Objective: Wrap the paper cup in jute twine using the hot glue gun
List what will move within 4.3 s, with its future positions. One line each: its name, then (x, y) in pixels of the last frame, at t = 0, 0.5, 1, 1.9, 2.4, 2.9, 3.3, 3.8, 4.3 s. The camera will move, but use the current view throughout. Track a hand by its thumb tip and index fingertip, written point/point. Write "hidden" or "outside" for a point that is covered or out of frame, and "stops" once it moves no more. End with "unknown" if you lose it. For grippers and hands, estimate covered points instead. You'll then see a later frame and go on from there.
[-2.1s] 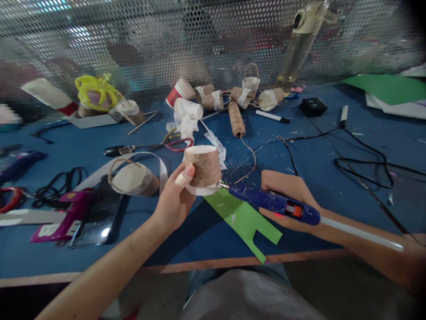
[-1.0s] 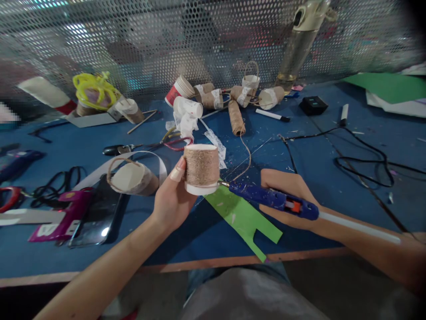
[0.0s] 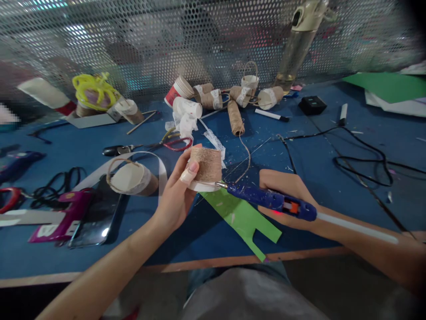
twine-wrapped paper cup: (206, 169) (213, 170) (235, 169) (237, 172) (235, 172) (237, 172) (233, 172) (221, 165) (230, 171)
blue hot glue gun: (272, 200) (278, 177) (276, 161) (279, 160) (278, 162) (281, 163) (278, 170) (287, 180) (275, 212)
left hand: (194, 160)/(199, 147) (204, 163)/(205, 153) (205, 163)/(215, 156) (214, 180)/(212, 151) (218, 192)/(223, 153) (176, 156)/(224, 153) (233, 221)/(227, 157) (237, 215)/(219, 157) (246, 234)/(234, 163)
right hand: (255, 203)/(273, 203) (250, 187)/(261, 179) (247, 179)/(261, 177) (248, 181)/(261, 175) (249, 184)/(260, 176) (250, 182)/(261, 175) (244, 186)/(259, 177) (247, 192)/(257, 182) (246, 222)/(249, 217)

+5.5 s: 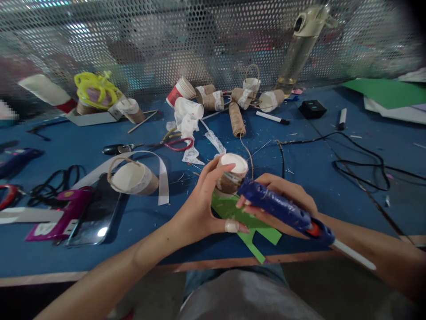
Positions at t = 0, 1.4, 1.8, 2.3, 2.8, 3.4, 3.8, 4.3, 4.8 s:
twine-wrapped paper cup: (231, 173) (229, 172) (230, 173) (228, 173) (228, 173) (218, 169) (219, 172) (221, 180) (220, 180)
blue hot glue gun: (283, 211) (284, 215) (273, 220) (274, 218) (279, 213) (285, 205) (280, 196) (279, 197) (284, 180)
left hand: (245, 236)/(236, 166) (243, 232)/(232, 164) (244, 232)/(232, 164) (244, 232)/(231, 164) (243, 229)/(232, 164) (218, 176)/(209, 152) (211, 171)/(207, 152) (225, 182)/(219, 163) (225, 184)/(217, 161)
right hand: (248, 213)/(258, 213) (255, 220)/(261, 219) (254, 226)/(256, 221) (251, 223)/(256, 220) (248, 220)/(253, 218) (254, 214)/(260, 209) (253, 199)/(256, 193) (252, 201)/(258, 198) (250, 195)/(264, 188)

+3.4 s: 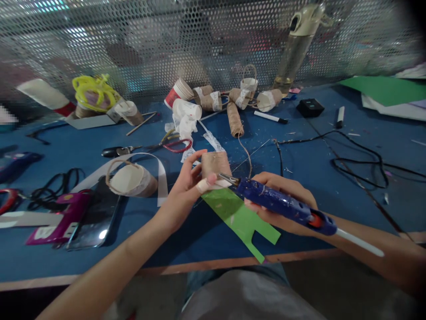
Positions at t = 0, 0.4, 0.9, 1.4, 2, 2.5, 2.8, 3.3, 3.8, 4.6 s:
twine-wrapped paper cup: (216, 170) (217, 172) (219, 181) (219, 181) (222, 183) (225, 186) (219, 176) (212, 173) (211, 176) (208, 172)
blue hot glue gun: (283, 204) (278, 195) (277, 197) (282, 179) (272, 170) (268, 171) (283, 162) (290, 162) (290, 166) (288, 169)
left hand: (216, 177)/(207, 152) (209, 172)/(205, 153) (223, 182)/(218, 163) (223, 184)/(215, 162) (222, 185)/(217, 163) (223, 195)/(223, 164) (212, 177)/(217, 161) (202, 167)/(216, 159) (209, 177)/(213, 161) (204, 168)/(210, 155)
right hand: (253, 214)/(258, 209) (251, 199)/(253, 193) (250, 201)/(256, 198) (248, 195)/(262, 188) (242, 188)/(255, 188) (242, 197)/(253, 190) (257, 173)/(266, 177) (260, 174)/(268, 179) (252, 185)/(270, 180) (253, 184)/(267, 184)

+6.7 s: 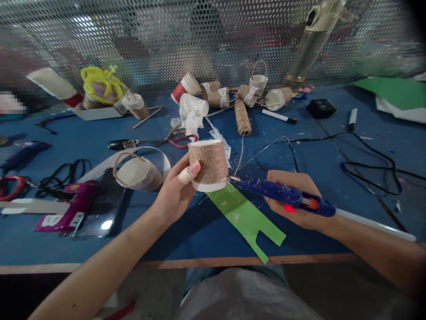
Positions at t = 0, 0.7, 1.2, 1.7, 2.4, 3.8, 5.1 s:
twine-wrapped paper cup: (209, 165) (212, 164) (209, 164) (209, 166) (209, 165) (222, 172) (231, 178)
blue hot glue gun: (285, 195) (286, 202) (283, 198) (281, 199) (278, 198) (290, 169) (279, 168)
left hand: (199, 161)/(209, 150) (204, 162)/(211, 147) (201, 160)/(209, 146) (200, 158)/(210, 149) (199, 159)/(208, 147) (219, 168)/(217, 155) (224, 174)/(228, 162)
right hand: (265, 197)/(278, 204) (264, 203)/(284, 205) (266, 198)/(281, 204) (266, 201)/(280, 205) (263, 201)/(280, 204) (256, 183)/(272, 181) (250, 182)/(264, 179)

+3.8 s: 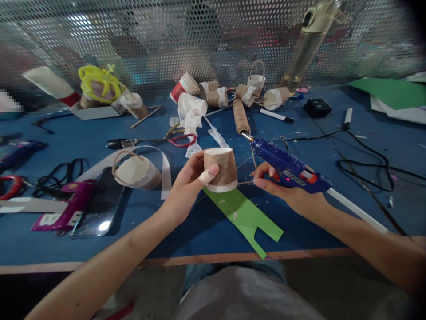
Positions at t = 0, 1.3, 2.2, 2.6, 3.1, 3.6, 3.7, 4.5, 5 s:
twine-wrapped paper cup: (221, 170) (230, 175) (220, 167) (222, 179) (239, 215) (218, 170) (213, 165) (206, 161) (209, 163)
blue hot glue gun: (287, 166) (276, 166) (288, 166) (275, 165) (273, 164) (374, 148) (372, 161) (286, 186) (281, 200)
spool of jute twine: (241, 117) (241, 117) (241, 117) (241, 117) (228, 120) (224, 128) (221, 127) (225, 129) (225, 129)
left hand: (217, 166)/(216, 154) (223, 171)/(226, 161) (211, 160)/(222, 156) (214, 177)/(225, 159) (232, 237)/(252, 186) (211, 170)/(217, 154) (204, 161)/(212, 150) (191, 154)/(203, 150) (203, 160)/(209, 146)
right hand: (254, 181)/(270, 179) (249, 180)/(262, 177) (258, 170)/(273, 176) (252, 179)/(256, 170) (253, 176)/(256, 174) (309, 154)/(324, 160) (307, 168)/(317, 173) (259, 190)/(275, 193) (266, 202)/(279, 200)

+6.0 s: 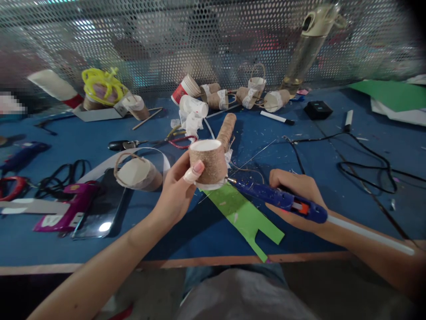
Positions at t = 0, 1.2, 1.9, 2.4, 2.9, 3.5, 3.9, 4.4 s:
twine-wrapped paper cup: (208, 164) (208, 162) (216, 167) (220, 171) (224, 174) (228, 177) stops
blue hot glue gun: (281, 200) (281, 191) (282, 185) (285, 170) (282, 168) (279, 171) (277, 169) (282, 175)
left hand: (201, 161)/(207, 148) (195, 154)/(206, 145) (209, 160)/(216, 154) (210, 162)/(218, 156) (212, 166)/(219, 161) (214, 172)/(222, 163) (217, 168)/(225, 161) (222, 168)/(227, 164)
right hand: (268, 199)/(283, 199) (266, 193)/(282, 196) (251, 199)/(262, 195) (252, 185)/(267, 181) (250, 181)/(264, 180) (248, 184)/(262, 180) (248, 184)/(261, 180) (249, 188)/(263, 182)

